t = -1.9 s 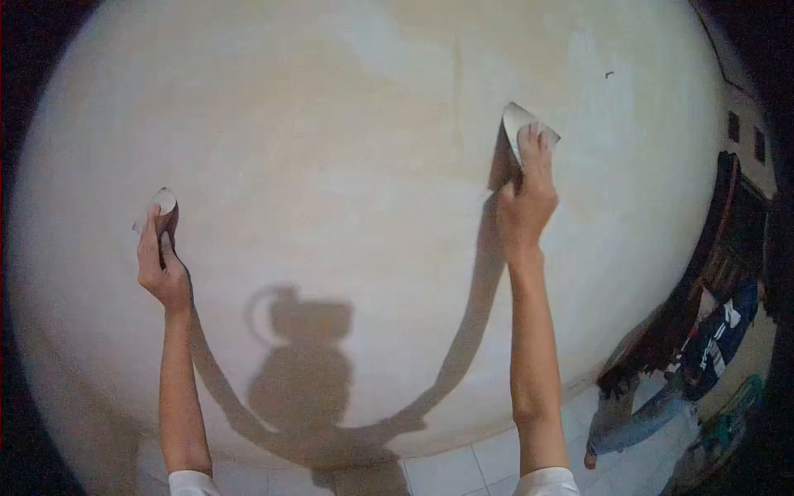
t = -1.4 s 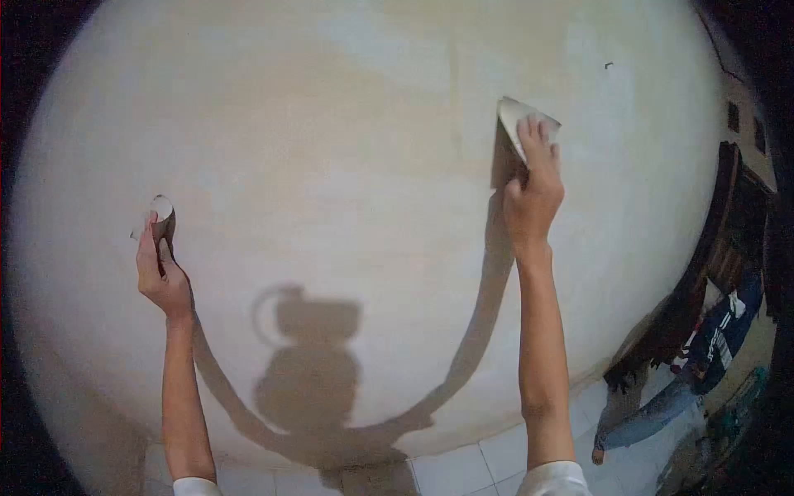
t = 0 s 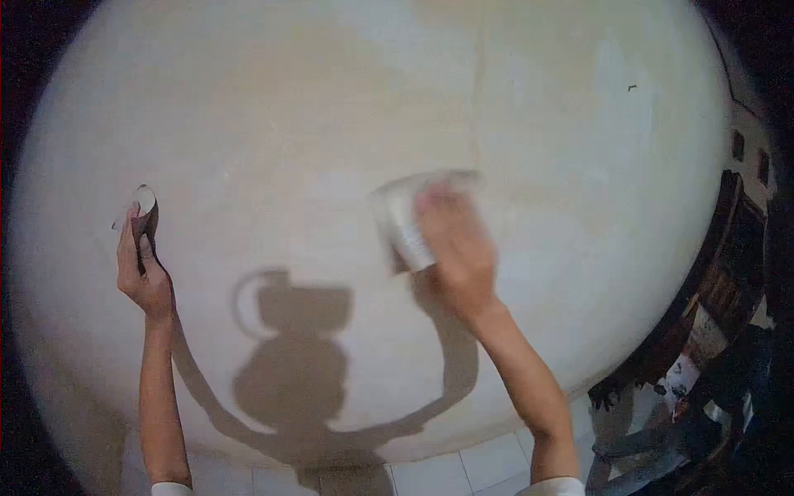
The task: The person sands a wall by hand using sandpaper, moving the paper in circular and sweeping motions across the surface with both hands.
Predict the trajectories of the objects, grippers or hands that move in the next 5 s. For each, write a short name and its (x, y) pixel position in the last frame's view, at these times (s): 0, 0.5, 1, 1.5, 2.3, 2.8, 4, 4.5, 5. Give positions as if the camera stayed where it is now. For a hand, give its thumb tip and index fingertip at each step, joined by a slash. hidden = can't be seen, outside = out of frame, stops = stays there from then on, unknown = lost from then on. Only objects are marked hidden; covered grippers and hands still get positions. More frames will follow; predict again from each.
large sandpaper sheet with blue print: (424, 213) (384, 211) (429, 110) (442, 137) (368, 149) (364, 75) (350, 130) (371, 147) (506, 100)
small curled sandpaper piece: (138, 208) (142, 200) (148, 196) (147, 196) (143, 197) (141, 200) (138, 202) stops
left hand: (142, 235)/(135, 212) (145, 228)/(137, 203) (149, 220)/(143, 195) (149, 220)/(141, 197) (144, 223)/(138, 199) (144, 225)/(134, 201) (141, 226)/(133, 203) (142, 224)/(133, 202) (136, 229)/(129, 206)
right hand: (447, 237)/(436, 193) (426, 223)/(399, 186) (461, 139)/(434, 97) (462, 174)/(437, 139) (418, 167)/(379, 133) (411, 100)/(381, 56) (394, 159)/(364, 107) (427, 158)/(396, 114) (526, 133)/(507, 84)

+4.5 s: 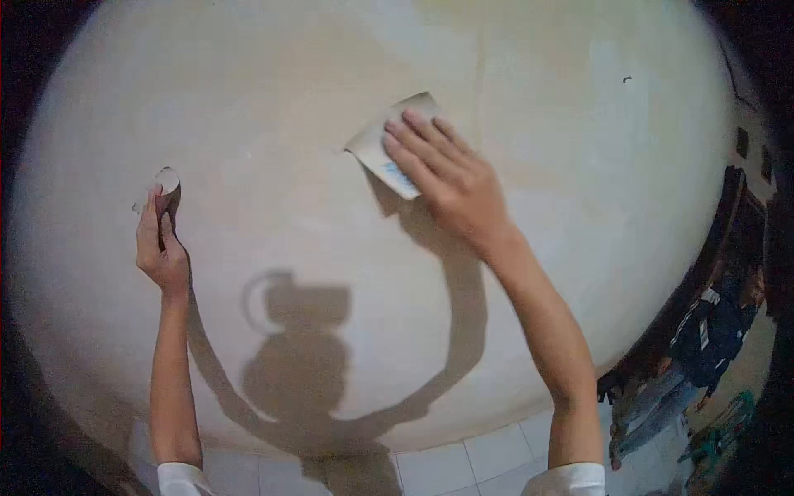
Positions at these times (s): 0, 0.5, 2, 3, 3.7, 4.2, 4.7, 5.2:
large sandpaper sheet with blue print: (397, 141) (518, 101) (344, 132) (444, 135) (471, 184) (464, 186) (547, 173) (523, 162)
small curled sandpaper piece: (161, 191) (159, 194) (127, 208) (107, 232) (102, 244) (106, 236) (117, 231) (125, 223)
left hand: (164, 212)/(155, 191) (158, 218)/(152, 194) (129, 240)/(120, 216) (110, 259)/(101, 235) (109, 276)/(98, 248) (110, 268)/(100, 238) (123, 271)/(106, 237) (130, 263)/(112, 226)
right hand: (447, 153)/(422, 112) (536, 131)/(520, 87) (388, 150)/(358, 120) (440, 176)/(424, 131) (480, 210)/(475, 173) (471, 206)/(467, 170) (539, 196)/(539, 161) (531, 186)/(533, 149)

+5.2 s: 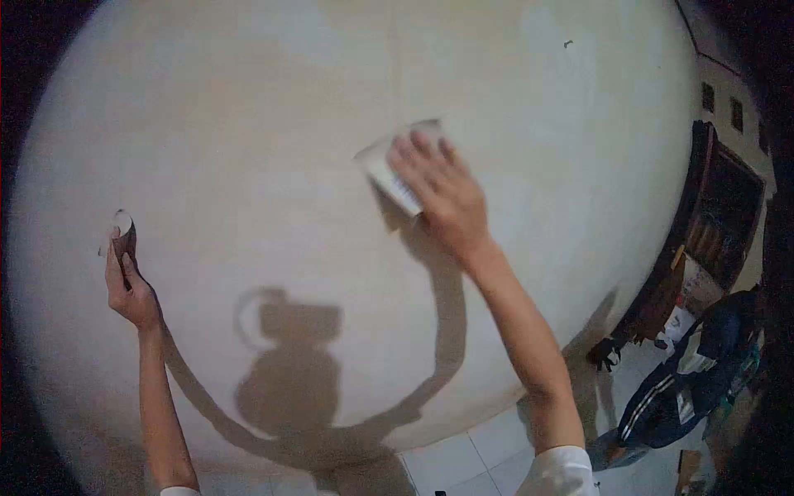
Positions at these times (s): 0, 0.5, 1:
large sandpaper sheet with blue print: (401, 161) (393, 92) (553, 56)
right hand: (424, 184)/(402, 146) (420, 119)/(406, 77) (549, 99)/(546, 61)

